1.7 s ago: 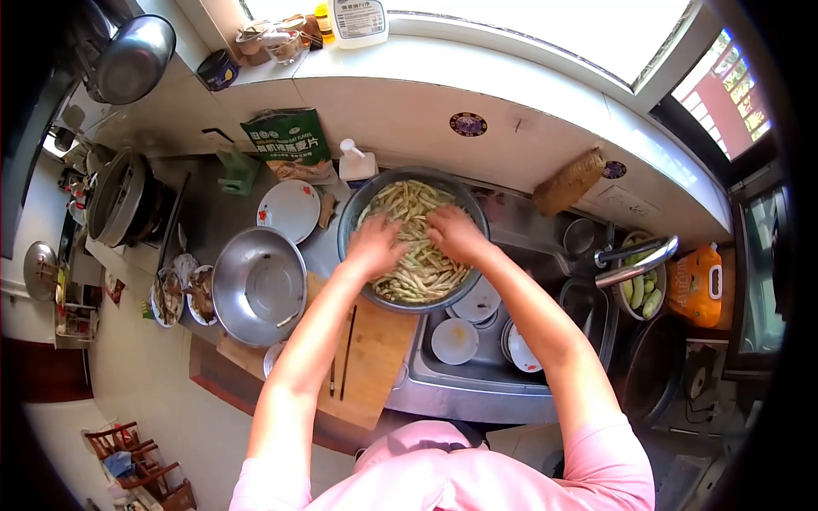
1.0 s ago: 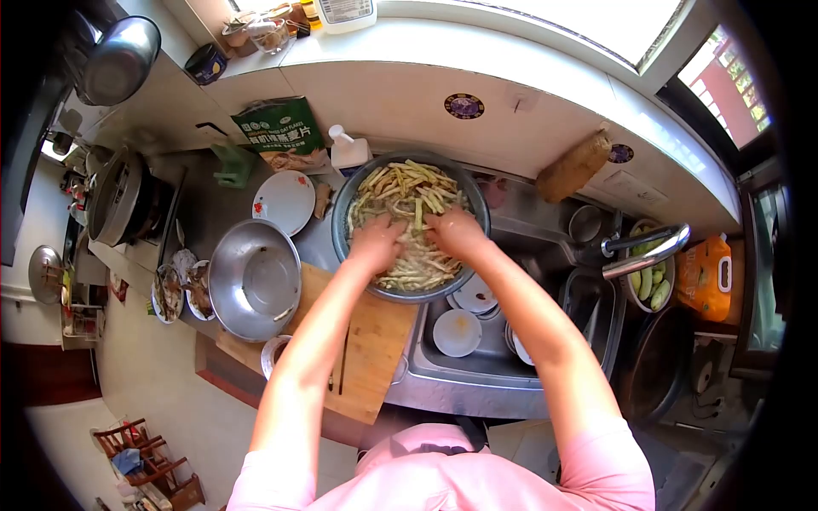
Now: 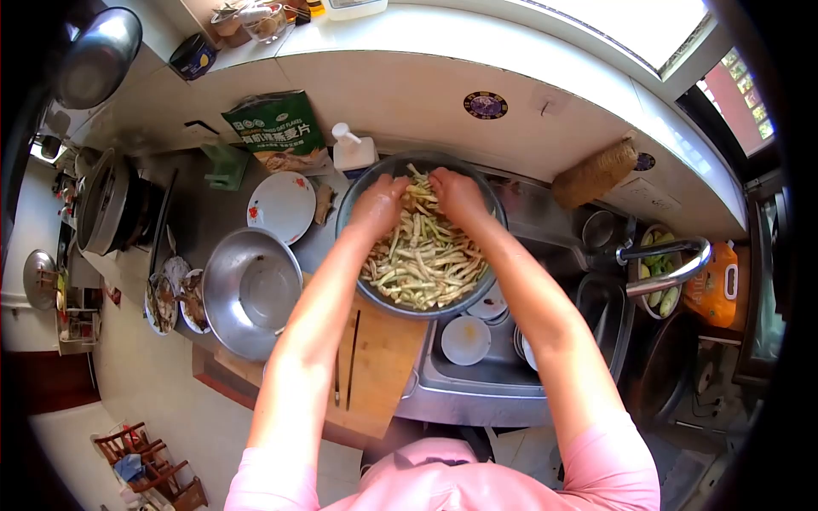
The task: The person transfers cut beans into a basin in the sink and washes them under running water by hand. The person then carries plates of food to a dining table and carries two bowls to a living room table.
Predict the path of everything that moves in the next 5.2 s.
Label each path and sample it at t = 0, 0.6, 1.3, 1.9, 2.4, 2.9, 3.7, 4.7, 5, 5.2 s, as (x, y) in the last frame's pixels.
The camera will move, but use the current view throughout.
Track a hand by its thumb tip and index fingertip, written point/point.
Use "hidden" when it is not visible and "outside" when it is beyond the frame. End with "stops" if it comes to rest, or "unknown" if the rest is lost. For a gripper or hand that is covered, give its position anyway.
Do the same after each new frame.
left hand: (400, 202)/(405, 187) (419, 268)/(410, 231) (414, 305)/(409, 238) (417, 264)/(418, 226) (424, 265)/(398, 207) (411, 243)/(398, 203) (422, 237)/(382, 203) (418, 222)/(387, 172) (422, 223)/(398, 186) (417, 219)/(398, 187)
right hand: (434, 182)/(436, 178) (424, 254)/(435, 216) (449, 298)/(442, 231) (457, 245)/(445, 222) (443, 268)/(452, 205) (455, 243)/(446, 206) (427, 235)/(456, 196) (445, 220)/(450, 194) (433, 226)/(435, 185) (438, 226)/(436, 187)

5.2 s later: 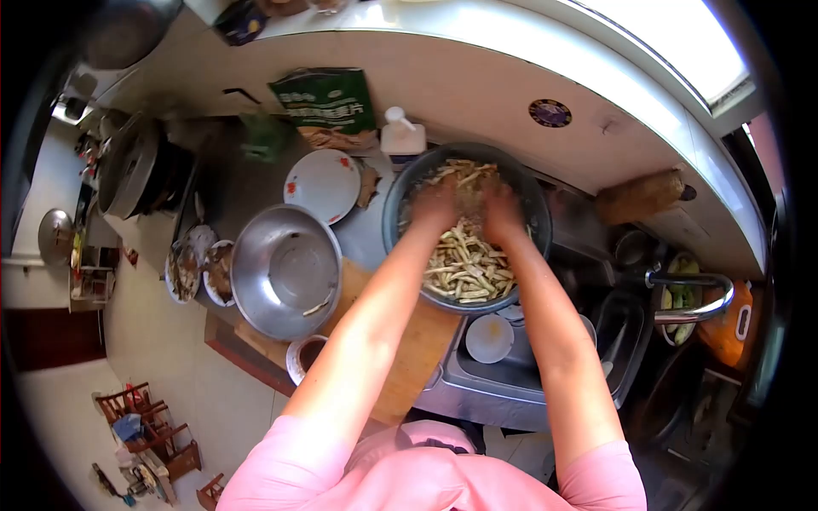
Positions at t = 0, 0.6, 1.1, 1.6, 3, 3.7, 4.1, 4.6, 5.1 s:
cut green beans: (465, 236) (459, 221) (461, 231) (461, 231) (461, 231) (460, 215) (464, 217) (469, 230) (469, 230)
single bean piece: (316, 308) (316, 308) (311, 306) (306, 278) hidden hidden hidden hidden hidden
left hand: (464, 215)/(448, 179) (447, 247)/(453, 235) (308, 307)/(309, 304) (307, 289)/(309, 287) (328, 280)/(328, 276) (456, 250)/(456, 219) (462, 249)/(455, 219) (476, 255)/(468, 249) (546, 466)/(557, 460)
right hand: (484, 224)/(486, 185) (481, 216)/(485, 203) (497, 252)/(502, 236) (510, 253)/(514, 239) (512, 261)/(514, 251) (473, 247)/(489, 215) (471, 249)/(484, 216) (580, 292)/(583, 283) (507, 338)/(511, 334)

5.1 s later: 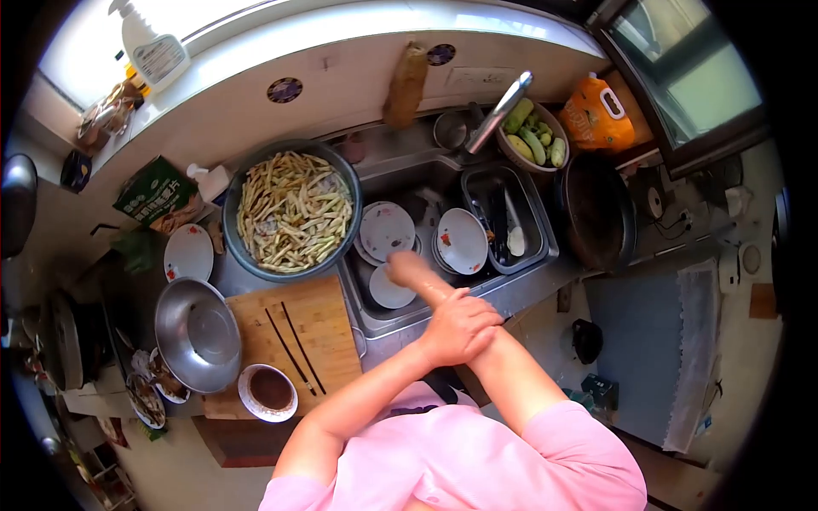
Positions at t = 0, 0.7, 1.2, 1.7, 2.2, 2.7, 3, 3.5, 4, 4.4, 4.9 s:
white plate with red flowers: (461, 241) (473, 240) (480, 224) (502, 213) (491, 211) (496, 210) (497, 211) (497, 211) (497, 211) (497, 211) hidden
left hand: (487, 331)/(496, 320) (384, 262)/(393, 280) (414, 297)/(404, 286) (400, 321)/(395, 337) (421, 353)/(407, 340) (379, 413)/(369, 404) (360, 450)/(352, 442) (345, 504)/(344, 501) (260, 493)/(259, 487) (170, 439)/(171, 433) (162, 421)/(161, 417)
right hand: (394, 269)/(398, 265) (487, 234)/(497, 227) (508, 228)/(504, 229) (511, 234)/(505, 231) (497, 232)/(490, 229) (519, 225)/(512, 226) (554, 260)/(525, 237) (314, 485)/(304, 471) (195, 395)/(195, 396) stops

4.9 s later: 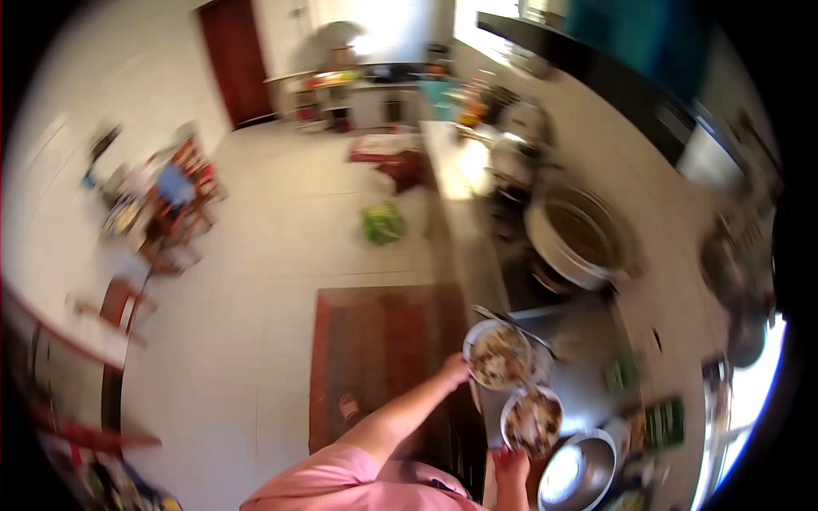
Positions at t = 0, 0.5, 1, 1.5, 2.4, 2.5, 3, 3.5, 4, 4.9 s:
plate of fish: (498, 355) (360, 334) (225, 283) (185, 249) (175, 160) (173, 158) (166, 150) (163, 158) (167, 167) (163, 176)
plate of browned meat: (532, 420) (462, 339) (298, 244) (234, 182) (206, 126) (196, 123) (178, 125) (159, 149) (155, 162) (159, 164)
left hand: (472, 365)/(476, 362) (334, 346)/(341, 346) (217, 314)/(219, 310) (185, 271)/(185, 270) (171, 172)/(172, 173) (170, 169)/(170, 171) (165, 158)/(165, 160) (165, 161)/(164, 165) (171, 168)/(170, 172) (167, 179)/(167, 183)
right hand: (518, 447)/(513, 443) (465, 369)/(462, 369) (322, 266)/(320, 267) (256, 193)/(255, 196) (221, 132)/(221, 135) (211, 128)/(211, 131) (192, 127)/(192, 130) (170, 155)/(170, 157) (166, 167)/(166, 170) (165, 181)/(162, 183)

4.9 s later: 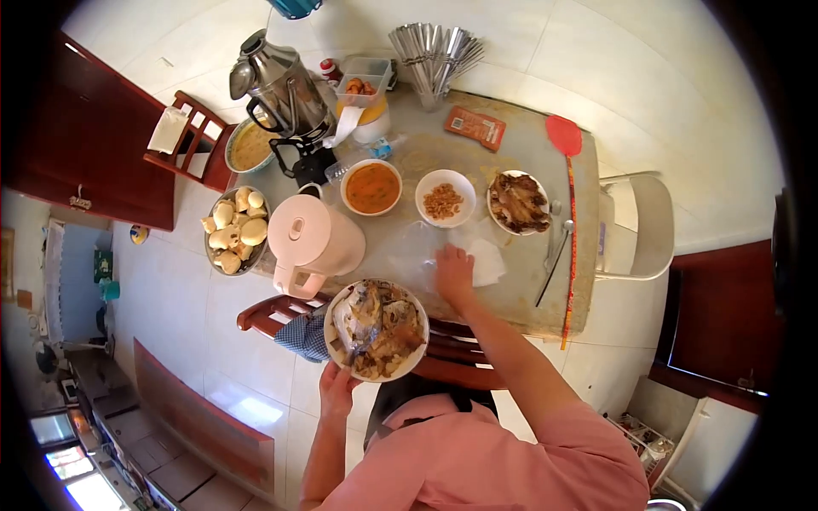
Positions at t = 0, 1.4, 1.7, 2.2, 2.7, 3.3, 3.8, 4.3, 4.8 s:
plate of fish: (376, 331) (416, 298) (416, 298) (417, 293) (418, 281) stops
clear plastic bags: (454, 259) (522, 341) (594, 247) (563, 169) (567, 165) (554, 158) stops
left hand: (347, 365)/(349, 352) (383, 326)/(383, 311) (382, 327)/(383, 312) (379, 324)/(380, 312) (382, 322)/(379, 312) (349, 430)/(355, 428) (317, 444)/(322, 437) (292, 457)/(296, 455) (271, 455)/(275, 452)
right hand: (440, 271)/(441, 253) (542, 338)/(530, 319) (613, 261)/(616, 238) (577, 190)/(581, 173) (588, 178)/(592, 172) (475, 280)/(475, 278) (485, 279)/(485, 273) unknown

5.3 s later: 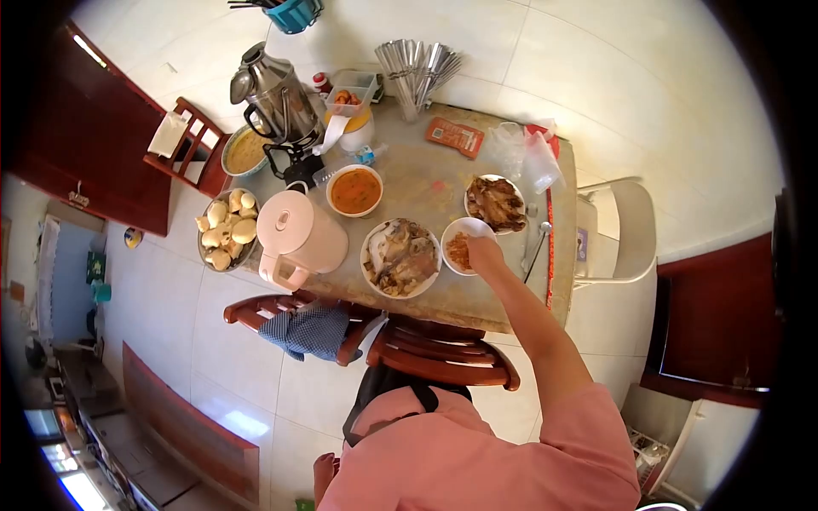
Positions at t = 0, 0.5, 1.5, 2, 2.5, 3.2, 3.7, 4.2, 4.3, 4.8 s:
white bowl of dried shrimp: (468, 245) (468, 245) (468, 245) (473, 245) (325, 405) outside (228, 508) (174, 494) (167, 492) (138, 476)
piece of dried shrimp: hidden hidden hidden hidden hidden hidden outside (137, 482) (131, 481) (112, 464)
left hand: (331, 454)/(333, 452) (351, 457)/(352, 453) (358, 462)/(359, 459) (343, 456)/(344, 452) (295, 443)/(307, 413) outside/(243, 506) outside/(232, 506) outside/(176, 492) (174, 510)/(169, 491) (140, 488)/(140, 473)
right hand: (472, 248)/(472, 248) (473, 238)/(471, 232) (477, 240)/(477, 237) (485, 261)/(483, 259) (354, 391)/(350, 372) outside outside (134, 480)/(137, 481) (128, 480)/(130, 480) (111, 462)/(111, 463)

